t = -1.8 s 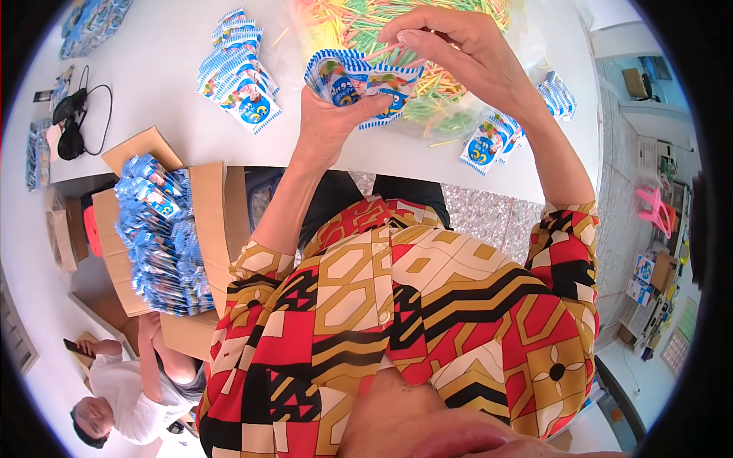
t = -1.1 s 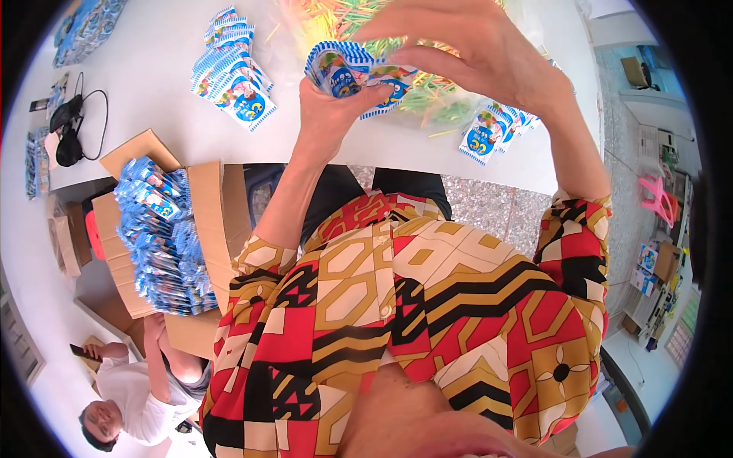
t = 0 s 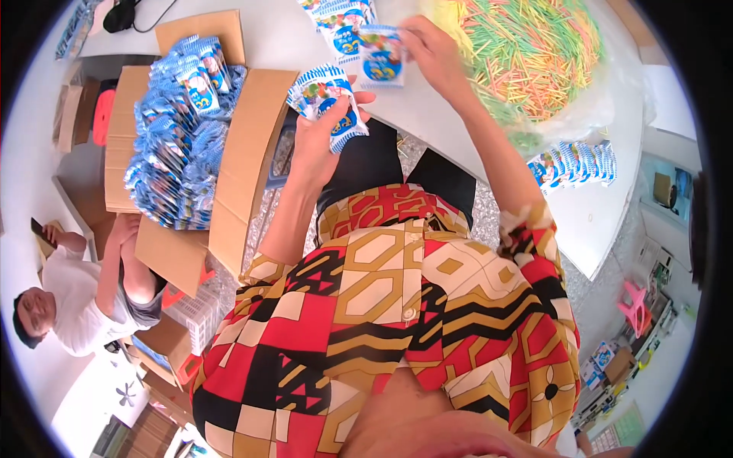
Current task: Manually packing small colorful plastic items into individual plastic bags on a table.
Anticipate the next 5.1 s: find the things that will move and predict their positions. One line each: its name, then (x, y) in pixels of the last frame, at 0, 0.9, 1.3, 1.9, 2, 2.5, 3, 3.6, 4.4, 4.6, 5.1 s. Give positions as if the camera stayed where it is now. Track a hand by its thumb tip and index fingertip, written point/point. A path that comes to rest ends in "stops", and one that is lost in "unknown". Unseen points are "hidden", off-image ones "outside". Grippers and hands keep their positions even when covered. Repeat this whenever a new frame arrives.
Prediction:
stack of empty blue-and-white bags: (328, 105) (364, 51) (397, 59) (417, 74) (418, 76) (427, 76) (432, 92) (429, 78) (434, 84) (445, 88) (455, 75)
blue-and-white printed bag: (381, 55) hidden hidden hidden hidden (351, 51) stops
blue-and-white printed bag: hidden (396, 62) (450, 84) (473, 110) (474, 112) (482, 116) (470, 128) (475, 106) (481, 117) (489, 124) (500, 110)
left hand: (349, 95)/(354, 82) (404, 65)/(397, 50) (433, 75)/(425, 51) (455, 107)/(447, 75) (457, 110)/(451, 78) (466, 114)/(456, 78) (462, 120)/(450, 100) (461, 113)/(451, 81) (468, 122)/(458, 82) (470, 125)/(463, 87) (485, 117)/(480, 82)
right hand: (402, 34)/(399, 33) (407, 54)/(413, 39) (470, 63)/(475, 58) (491, 96)/(493, 96) (492, 103)/(493, 93) (512, 120)/(524, 112) (484, 132)/(488, 126) (554, 62)/(553, 54) (529, 36)/(530, 29) (547, 47)/(552, 43) (574, 83)/(577, 89)

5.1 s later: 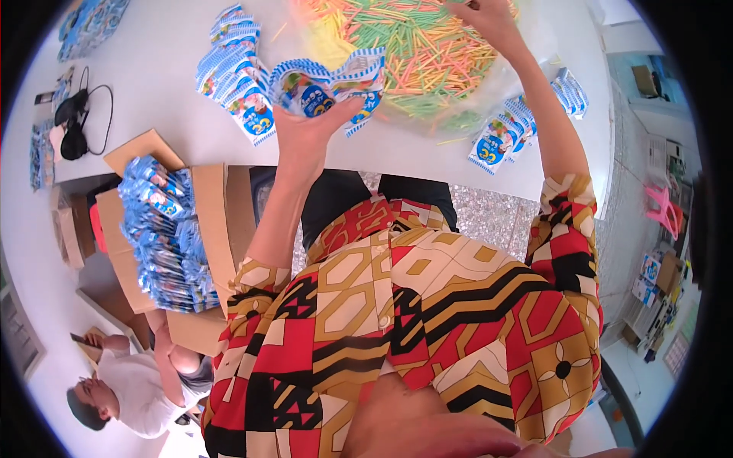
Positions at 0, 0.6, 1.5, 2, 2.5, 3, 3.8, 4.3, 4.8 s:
stack of empty blue-and-white bags: (304, 92) (302, 97) (312, 96) (307, 88) (285, 101) (251, 181) (250, 154) (253, 143) (264, 142)
blue-and-white printed bag: (361, 88) (347, 96) (353, 104) (347, 93) (324, 95) (266, 114) (239, 123) stops
blue-and-white printed bag: hidden hidden hidden hidden hidden hidden (275, 148) (298, 142) (310, 136)
small bunch of mostly green sticks: (464, 6) (400, 50) (379, 52) (364, 65) (335, 59) hidden hidden hidden hidden
left hand: (355, 104)/(333, 78) (352, 105)/(332, 85) (355, 107)/(341, 89) (357, 99)/(341, 79) (326, 105)/(308, 83) (256, 170)/(258, 159) (279, 144)/(271, 133) (285, 142)/(276, 123) (299, 142)/(287, 118)
right hand: (444, 3)/(453, 6) (378, 49)/(361, 36) (383, 75)/(369, 62) (360, 92)/(323, 32) (351, 72)/(338, 58) (273, 89)/(270, 87) (270, 138)/(275, 130) (291, 117)/(292, 111) (305, 111)/(309, 103)

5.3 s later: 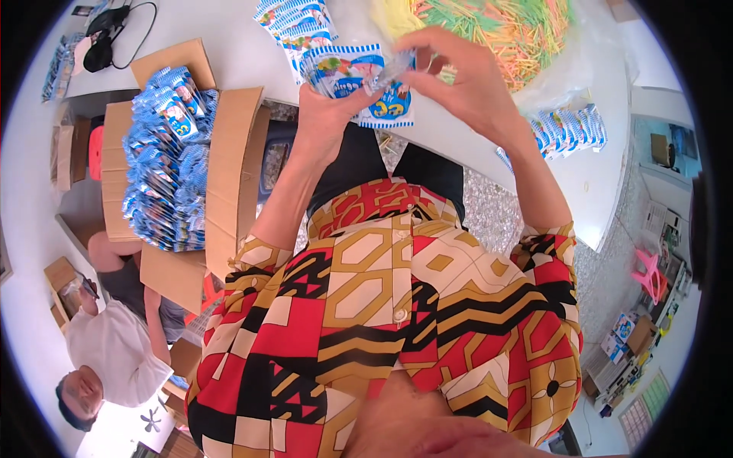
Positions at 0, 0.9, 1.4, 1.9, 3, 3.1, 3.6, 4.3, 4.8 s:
stack of empty blue-and-white bags: (341, 74) (384, 72) (398, 59) (402, 41) (390, 27) (389, 31) (379, 36) (389, 41) (401, 35)
blue-and-white printed bag: (388, 94) (433, 112) (437, 95) (442, 76) (442, 50) (441, 54) (432, 61) (442, 69) (450, 65)
left hand: (377, 89)/(366, 65) (419, 99)/(414, 69) (430, 80)/(427, 62) (438, 62)/(431, 40) (438, 51)/(433, 29) (435, 56)/(430, 31) (425, 62)/(415, 30) (433, 66)/(423, 42) (448, 66)/(438, 46)
right hand: (403, 76)/(397, 54) (437, 81)/(437, 68) (444, 81)/(444, 68) (453, 59)/(457, 53) outside outside outside (498, 3)/(508, 2) (545, 35)/(543, 28)

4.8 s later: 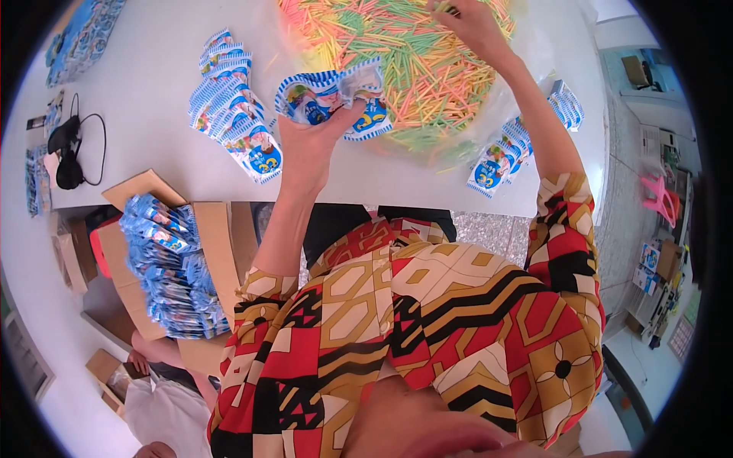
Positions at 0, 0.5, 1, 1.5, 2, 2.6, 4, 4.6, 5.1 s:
stack of empty blue-and-white bags: (309, 100) (323, 102) (327, 102) (334, 107) (335, 109) (317, 108) (273, 181) (254, 202) (269, 162)
blue-and-white printed bag: (365, 103) (369, 114) (365, 129) (365, 143) (369, 136) (348, 121) (286, 145) (242, 154) (242, 154)
small bunch of yellow and green sticks: (446, 9) (382, 70) (383, 104) (380, 111) (386, 99) (370, 82) hidden hidden hidden
left hand: (363, 105)/(346, 91) (369, 112)/(356, 92) (366, 121)/(361, 97) (374, 130)/(369, 105) (377, 128)/(364, 100) (357, 120)/(345, 95) (295, 170)/(290, 165) (263, 190)/(265, 180) (299, 151)/(293, 141)
right hand: (445, 14)/(440, 7) (408, 88)/(389, 76) (416, 125)/(398, 124) (407, 110)/(394, 107) (387, 91)/(360, 59) (381, 88)/(367, 81) (318, 104)/(309, 103) (267, 112)/(263, 101) (296, 143)/(304, 136)

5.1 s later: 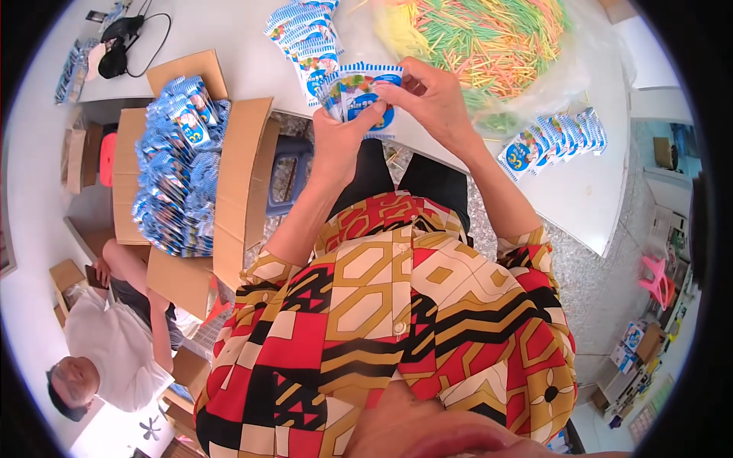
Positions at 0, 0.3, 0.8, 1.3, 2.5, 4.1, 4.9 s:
stack of empty blue-and-white bags: (344, 97) (342, 96) (355, 100) (355, 91) (385, 109) (377, 66) (376, 72)
blue-and-white printed bag: (374, 101) (392, 99) (403, 112) (405, 100) (432, 125) (428, 82) (428, 87)
left hand: (380, 101)/(376, 89) (379, 100)/(370, 82) (390, 116)/(382, 91) (396, 114)/(386, 88) (416, 124)/(407, 109) (414, 82)/(407, 61) (414, 88)/(407, 70)
right hand: (379, 92)/(389, 90) (401, 77)/(403, 79) (402, 91)/(402, 89) (410, 88)/(405, 64) (444, 126)/(446, 116) outside outside

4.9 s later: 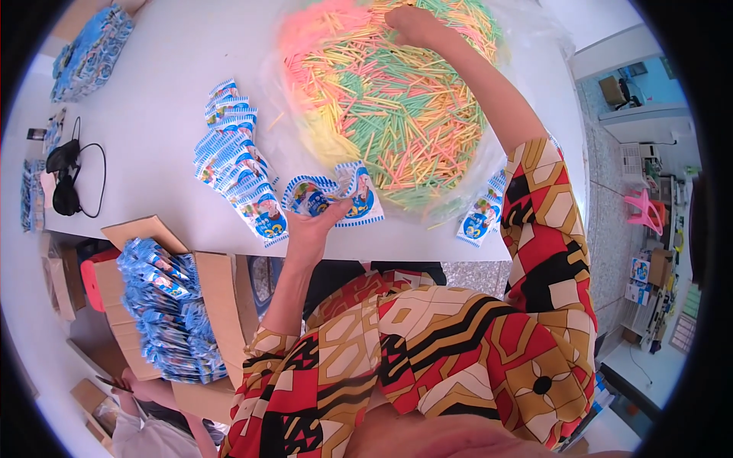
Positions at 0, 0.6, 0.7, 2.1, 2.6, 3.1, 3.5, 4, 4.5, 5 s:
stack of empty blue-and-white bags: (309, 198) (312, 199) (313, 196) (348, 206) (363, 215) (366, 215) (367, 212) (355, 216) (278, 258) (269, 214)
blue-and-white printed bag: (357, 196) (358, 197) (362, 195) (398, 214) (404, 217) (404, 217) (413, 217) (402, 220) (332, 205) (260, 183)
small bunch of yellow and green sticks: hidden hidden hidden (477, 208) (468, 204) (468, 229) (434, 208) (407, 187) hidden hidden
left hand: (346, 203)/(335, 184) (346, 204)/(335, 186) (349, 203)/(338, 185) (387, 219)/(377, 198) (391, 224)/(383, 207) (393, 225)/(387, 208) (404, 223)/(393, 203) (393, 226)/(381, 200) (300, 250)/(298, 246) (280, 222)/(277, 221)
right hand: (399, 37)/(400, 29) (391, 32)/(391, 29) (385, 28)/(385, 25) (467, 222)/(462, 209) (452, 214)/(443, 199) (459, 248)/(453, 237) (443, 213)/(432, 194) (424, 204)/(408, 191) (342, 187)/(336, 186) (277, 184)/(277, 170)

